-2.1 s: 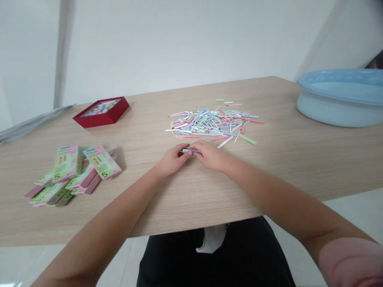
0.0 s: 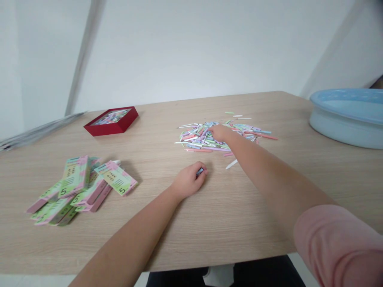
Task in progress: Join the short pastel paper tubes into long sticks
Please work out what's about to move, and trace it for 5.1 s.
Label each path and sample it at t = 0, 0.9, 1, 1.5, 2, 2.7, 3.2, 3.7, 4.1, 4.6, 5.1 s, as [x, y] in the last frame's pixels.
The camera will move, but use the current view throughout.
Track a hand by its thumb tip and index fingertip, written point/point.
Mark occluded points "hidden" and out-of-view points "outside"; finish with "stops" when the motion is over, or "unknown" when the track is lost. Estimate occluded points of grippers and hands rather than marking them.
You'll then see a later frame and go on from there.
light blue tube: [200, 171] [200, 173] [200, 173] [200, 175] [183, 176] stops
thin white stick with dark tip: hidden hidden [210, 133] [211, 163] [209, 158] [200, 172] [203, 176] [205, 178] stops
thin white stick: hidden hidden [202, 144] [175, 170] [175, 170] [175, 170] [175, 161] [181, 143] stops
left hand: [207, 173]/[207, 173] [208, 174]/[209, 176] [208, 174]/[207, 178] [204, 174]/[200, 168] [204, 166]/[194, 159] [203, 168]/[205, 175] [206, 173]/[208, 182] [210, 176]/[208, 186] stops
right hand: [212, 133]/[208, 132] [216, 132]/[216, 133] [216, 134]/[215, 135] [212, 165]/[210, 166] [212, 159]/[213, 159] [204, 156]/[203, 156] [185, 161]/[185, 163] [202, 141]/[201, 140] [208, 137]/[205, 137] [213, 136]/[211, 138] [212, 137]/[208, 139]

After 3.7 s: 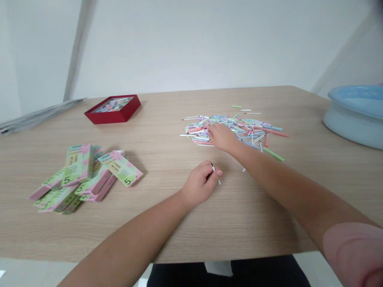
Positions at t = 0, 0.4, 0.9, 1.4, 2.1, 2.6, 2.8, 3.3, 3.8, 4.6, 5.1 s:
right hand: [209, 134]/[208, 133] [215, 130]/[212, 130] [220, 130]/[218, 132] [219, 131]/[214, 132] [217, 127]/[215, 124] [229, 122]/[229, 125] [236, 121]/[236, 123] [231, 126]/[228, 126] [235, 121]/[232, 121] [227, 119]/[226, 116] [230, 120]/[230, 117]

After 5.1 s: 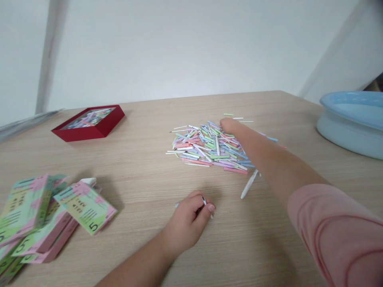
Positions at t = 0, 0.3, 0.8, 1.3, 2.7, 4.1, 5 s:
thin white stick with dark tip: [208, 207] [208, 208] [209, 210] [205, 200] [210, 195] stops
left hand: [213, 206]/[212, 217] [213, 206]/[211, 217] [214, 207]/[211, 219] [210, 205]/[210, 215] [207, 201]/[215, 196] stops
right hand: [222, 130]/[222, 127] [221, 133]/[223, 128] [219, 134]/[221, 130] [226, 127]/[227, 121] [228, 191]/[228, 192] [225, 197]/[224, 196] [228, 191]/[227, 192]

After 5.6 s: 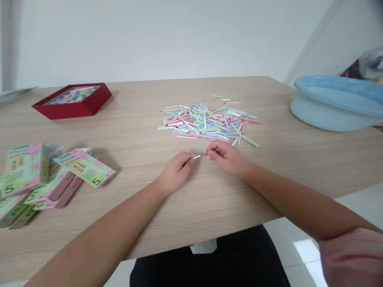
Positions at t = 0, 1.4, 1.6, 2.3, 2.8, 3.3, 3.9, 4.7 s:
thin white stick with dark tip: [196, 157] [195, 160] [190, 158] [188, 157] [184, 152] [178, 148] stops
left hand: [193, 160]/[200, 160] [199, 164]/[195, 172] [199, 161]/[193, 170] [199, 163]/[193, 172] stops
right hand: [208, 153]/[207, 154] [206, 168]/[200, 161] [212, 130]/[209, 122] [202, 130]/[197, 125] [204, 112]/[202, 113] [194, 108]/[194, 105] [200, 110]/[199, 110] [200, 108]/[201, 106]

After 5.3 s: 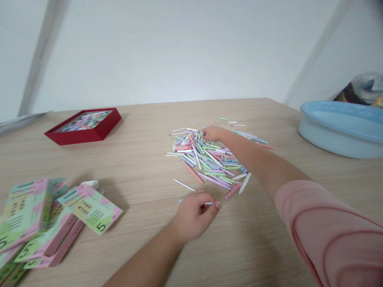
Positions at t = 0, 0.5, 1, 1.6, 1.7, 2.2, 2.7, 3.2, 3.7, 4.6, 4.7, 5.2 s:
light blue tube: [181, 201] [181, 201] [181, 201] [189, 197] [191, 197] [192, 189] [197, 195] [202, 204] [201, 202] [200, 198] [199, 197] [197, 192]
thin white stick with dark tip: [209, 203] [210, 204] [222, 213] [226, 268] [226, 268] [226, 268] [218, 238] [255, 256] [255, 256] [255, 256] [255, 256] [264, 251]
left hand: [219, 204]/[212, 215] [219, 205]/[212, 215] [216, 206]/[213, 207] [207, 201]/[206, 192] [196, 197]/[194, 190] [189, 190]/[187, 191] [194, 191]/[192, 199] [214, 210]/[210, 208] [215, 206]/[207, 210] [211, 200]/[207, 204] [208, 198]/[204, 203] [203, 197]/[201, 199]
right hand: [204, 138]/[204, 137] [202, 133]/[206, 134] [223, 203]/[226, 209] [220, 199]/[220, 200] [218, 196]/[219, 197] [217, 211]/[218, 208] [205, 256]/[207, 246] [213, 215]/[209, 212] [213, 210]/[207, 199] [216, 207]/[212, 204] [217, 206]/[213, 204] [254, 239]/[272, 250]

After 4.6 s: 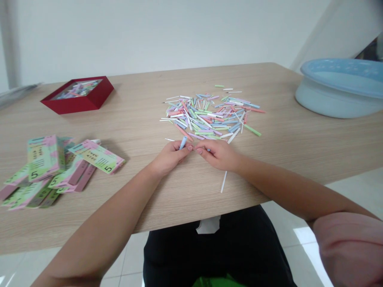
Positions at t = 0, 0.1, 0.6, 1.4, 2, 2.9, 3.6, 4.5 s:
light blue tube: [183, 143] [182, 143] [182, 141] [197, 138] [182, 124] [184, 148] [188, 146] [194, 153]
thin white stick with dark tip: [224, 182] [224, 182] [235, 183] [214, 169] [195, 151] [200, 160] stops
left hand: [194, 147]/[192, 153] [191, 147]/[190, 152] [188, 147]/[187, 150] [196, 142]/[196, 141] [185, 126]/[185, 131] [194, 150]/[193, 156] [189, 148]/[193, 157] [191, 152]/[191, 165]
right hand: [198, 153]/[196, 153] [199, 152]/[197, 153] [228, 176]/[242, 184] [217, 173]/[220, 173] [196, 156]/[201, 155] [196, 153]/[190, 151] [198, 150]/[193, 148] [200, 154]/[194, 151]

